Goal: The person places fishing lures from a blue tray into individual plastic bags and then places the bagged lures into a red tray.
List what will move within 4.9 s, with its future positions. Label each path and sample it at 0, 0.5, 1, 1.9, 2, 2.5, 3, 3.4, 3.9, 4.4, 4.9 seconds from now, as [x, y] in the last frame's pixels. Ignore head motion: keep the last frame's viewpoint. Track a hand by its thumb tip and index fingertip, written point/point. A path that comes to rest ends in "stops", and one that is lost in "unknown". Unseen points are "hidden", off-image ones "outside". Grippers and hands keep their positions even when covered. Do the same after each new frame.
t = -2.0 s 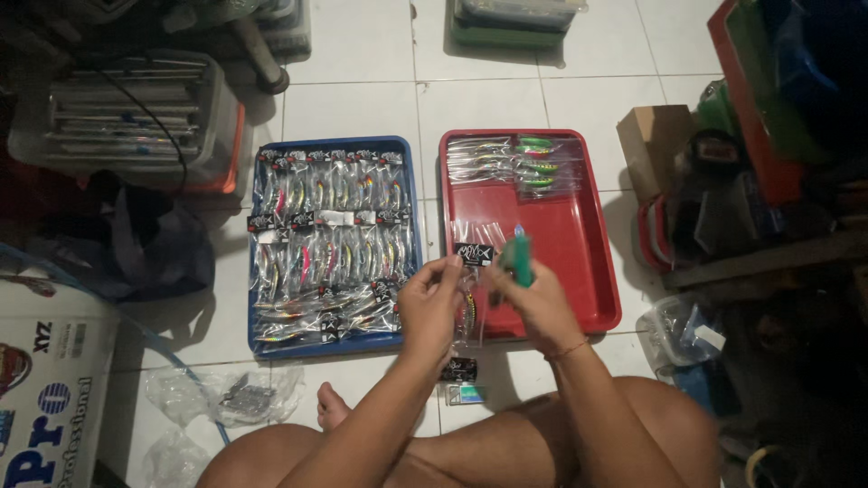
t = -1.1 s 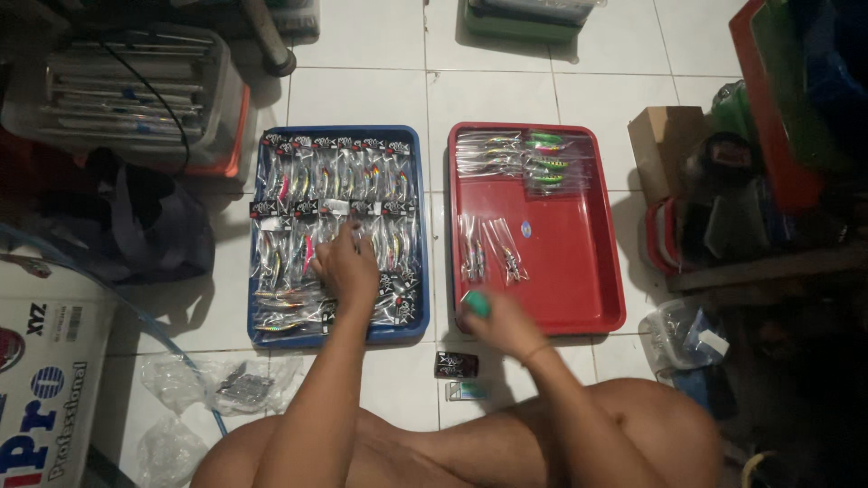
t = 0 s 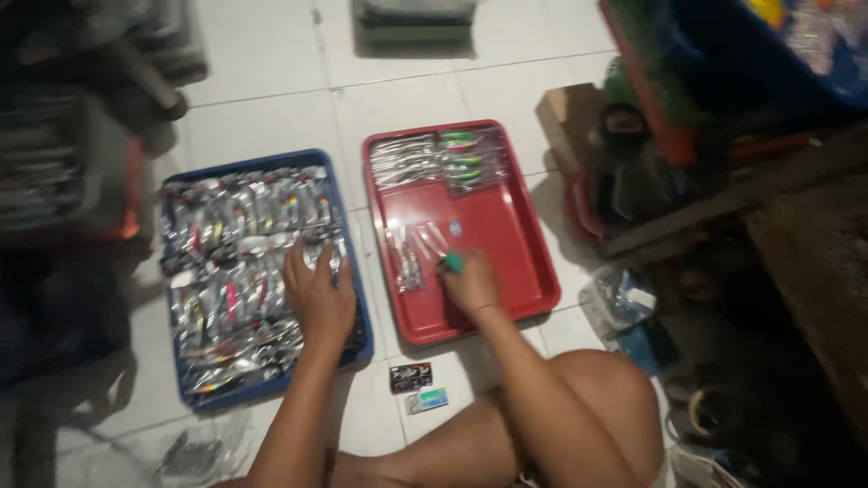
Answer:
green stapler: [453, 263] [444, 259] [451, 263] [484, 260] [496, 250] [471, 269] [466, 264] [465, 258] [466, 258] [468, 256] [473, 229]
lure in clear bag: [433, 245] [414, 251] [343, 276] [389, 292] [388, 292] [396, 302] stops
black header card: hidden hidden [416, 257] [440, 268] [453, 259] [432, 281] [430, 281] [408, 263] stops
left hand: [344, 263]/[330, 249] [392, 266]/[378, 248] [358, 263]/[354, 251] [412, 294]/[408, 281] [406, 292]/[402, 279] [420, 300]/[419, 290] [416, 290]/[419, 282] [401, 273]/[400, 265] [405, 272]/[403, 265] [401, 274]/[400, 267] [392, 275]/[394, 266]
right hand: [440, 271]/[449, 260] [415, 268]/[432, 268] [402, 275]/[417, 250] [442, 266]/[448, 251] [454, 257]/[461, 243] [433, 280]/[434, 270] [429, 280]/[429, 265] [422, 265]/[423, 255] [427, 265]/[428, 254] [426, 265]/[426, 254] [505, 216]/[460, 209]

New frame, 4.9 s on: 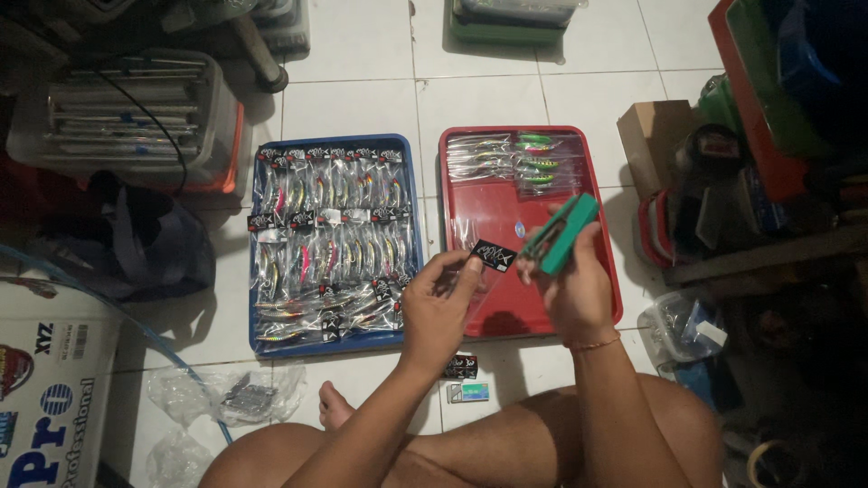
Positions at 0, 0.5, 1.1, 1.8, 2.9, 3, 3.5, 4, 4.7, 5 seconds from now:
green stapler: [560, 233] [526, 242] [528, 242] [516, 260] [494, 280] [508, 262] [498, 273] [527, 278] [580, 271] [576, 274]
lure in clear bag: [475, 287] [458, 281] [457, 282] [409, 252] hidden hidden hidden hidden hidden hidden
black header card: [492, 255] [486, 257] [489, 257] [429, 231] hidden hidden hidden hidden hidden hidden
lure in clear bag: [465, 235] [465, 235] [465, 235] [465, 235] [465, 235] [465, 235] [474, 257] [445, 267] [511, 297] [505, 299]
black header card: hidden hidden hidden hidden hidden [490, 258] [490, 257] [490, 256] [521, 260] [517, 265]
left hand: [475, 265]/[477, 257] [479, 266]/[475, 259] [484, 268]/[486, 261] [405, 247]/[409, 239] [295, 224]/[280, 210] [331, 223]/[321, 208] [443, 255]/[442, 243] [445, 236]/[454, 237] [525, 286]/[525, 286] [521, 285]/[522, 288]
right hand: [598, 226]/[549, 212] [510, 263]/[512, 233] [513, 258]/[517, 234] [484, 251]/[486, 257] [478, 293]/[482, 280] [486, 268]/[490, 263] [465, 279]/[483, 278] [497, 253]/[495, 244] [531, 259]/[544, 246] [530, 262]/[541, 250]

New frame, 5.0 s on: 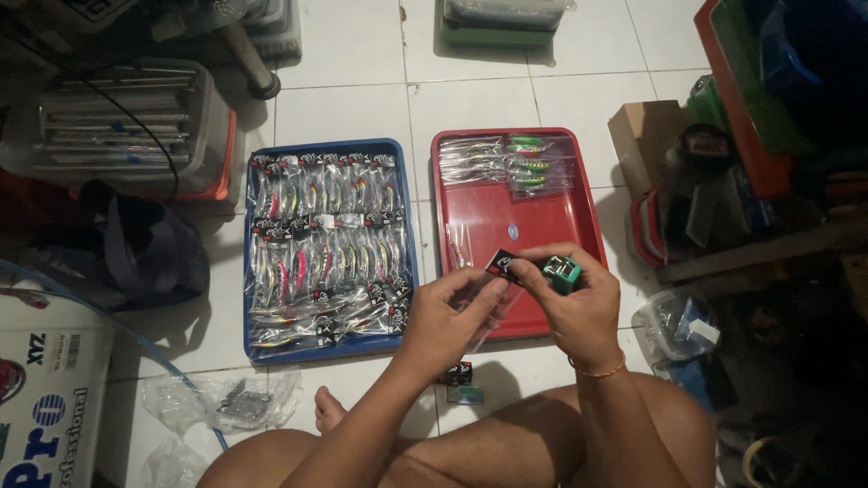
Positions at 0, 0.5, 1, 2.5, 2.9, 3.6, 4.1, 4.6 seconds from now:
green stapler: [562, 274] [566, 264] [556, 268] [534, 244] [541, 240] [485, 274] [495, 268] [449, 327]
lure in clear bag: [477, 298] [482, 297] [483, 299] [475, 278] [470, 279] [254, 251] hidden hidden
lure in clear bag: [458, 244] [458, 244] [458, 244] [458, 244] [458, 244] [458, 244] [465, 266] [407, 251]
left hand: [508, 286]/[509, 288] [490, 273]/[490, 265] [491, 271]/[489, 262] [491, 271]/[490, 265] [479, 261]/[476, 253] [291, 241]/[292, 234] [352, 240]/[346, 234] [395, 221]/[404, 225]
right hand: [516, 262]/[528, 250] [525, 252]/[525, 241] [514, 262]/[518, 254] [510, 267]/[515, 235] [526, 252]/[533, 220] [466, 279]/[486, 268] [466, 280]/[482, 278] [443, 342]/[443, 333]

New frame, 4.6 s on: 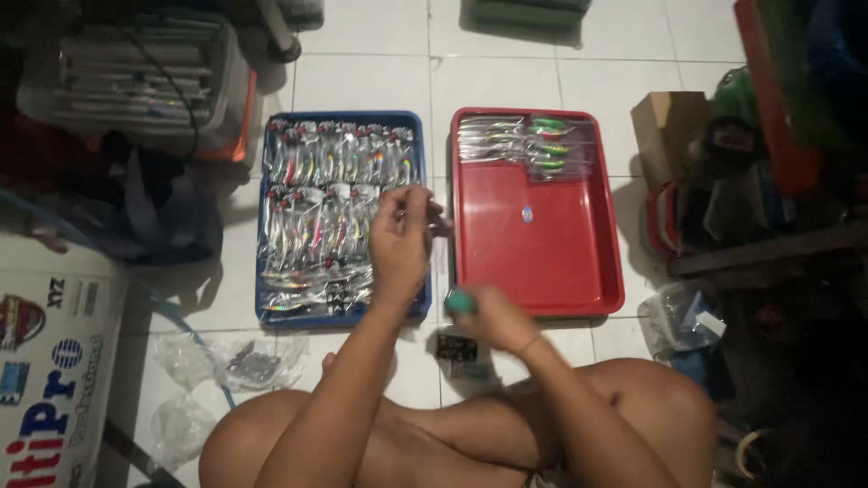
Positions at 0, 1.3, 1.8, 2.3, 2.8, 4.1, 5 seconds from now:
green stapler: [460, 302] [603, 246] [580, 262] [583, 252] [583, 250] [569, 225] [587, 235]
lure in clear bag: [431, 220] [514, 270] [515, 282] [512, 276] [514, 276] [502, 258] [501, 267]
black header card: hidden [565, 245] [543, 261] [530, 244] [531, 242] [533, 237] [519, 229]
left hand: [420, 189]/[429, 194] [537, 257]/[527, 242] [540, 272]/[536, 267] [527, 254]/[523, 250] [525, 245]/[523, 239] [525, 247]/[525, 240] [505, 240]/[500, 232]
right hand: [453, 317]/[453, 308] [561, 244]/[566, 220] [546, 262]/[541, 239] [543, 247]/[546, 232] [543, 246]/[547, 234] [565, 243]/[550, 212] [570, 225]/[569, 209]

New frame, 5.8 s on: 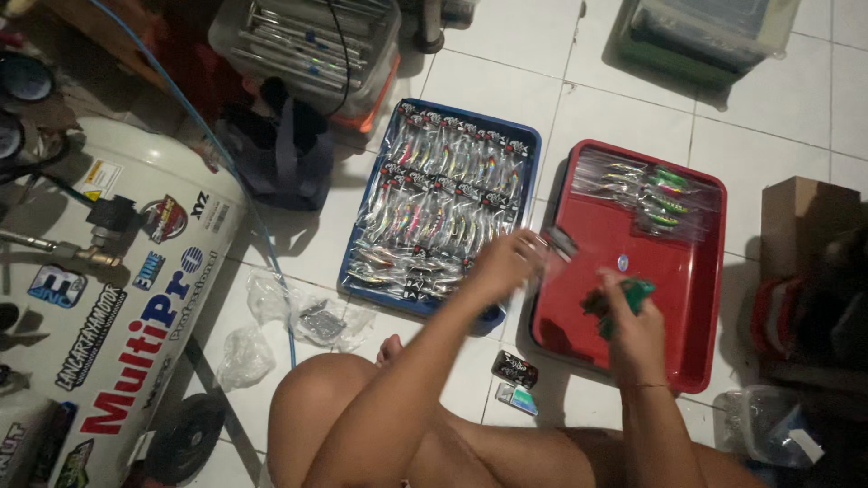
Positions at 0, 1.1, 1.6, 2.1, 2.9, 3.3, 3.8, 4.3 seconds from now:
green stapler: [628, 301] [506, 362] [561, 332] [643, 227] [597, 262] [577, 277] [640, 287] [655, 274]
black header card: hidden hidden hidden [556, 264] [548, 251] [551, 258] [552, 256] [598, 272]
bunch of bagged silver lures: [609, 178] [609, 178] [609, 178] [609, 178] [622, 192] [618, 251] [707, 290] [707, 290]
left hand: [541, 268]/[543, 252] [493, 213]/[489, 200] [552, 260]/[550, 249] [559, 248]/[556, 248] [550, 236]/[548, 234] [553, 240]/[551, 239] [556, 240]/[551, 236] [611, 265]/[604, 256]
right hand: [606, 275]/[599, 283] [526, 362]/[527, 364] [551, 345]/[553, 336] [620, 231]/[635, 216] [624, 203]/[622, 210] [596, 270]/[616, 266] [611, 282]/[622, 287] [604, 273]/[623, 273]

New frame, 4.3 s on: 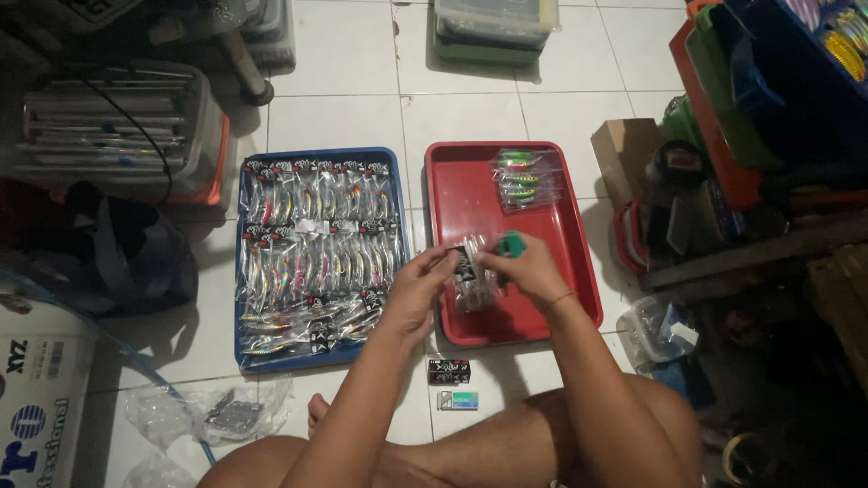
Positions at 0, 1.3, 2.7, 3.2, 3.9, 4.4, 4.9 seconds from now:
green stapler: [510, 245] [541, 256] [544, 251] [542, 252] [544, 234] [555, 216] [527, 231]
black header card: [461, 263] [493, 251] [485, 248] [484, 248] [480, 242] [482, 243] [487, 247]
lure in clear bag: hidden [471, 286] [471, 291] [471, 291] [467, 281] [468, 281] [457, 270]
left hand: [460, 256]/[459, 248] [499, 275]/[484, 255] [470, 254]/[469, 250] [470, 253]/[469, 250] [466, 249]/[463, 246] [468, 251]/[466, 247] [475, 254]/[473, 249]
right hand: [470, 261]/[486, 254] [500, 253]/[507, 240] [506, 254]/[508, 246] [502, 252]/[504, 244] [576, 211]/[530, 200] [562, 219]/[531, 200] [524, 248]/[515, 221]

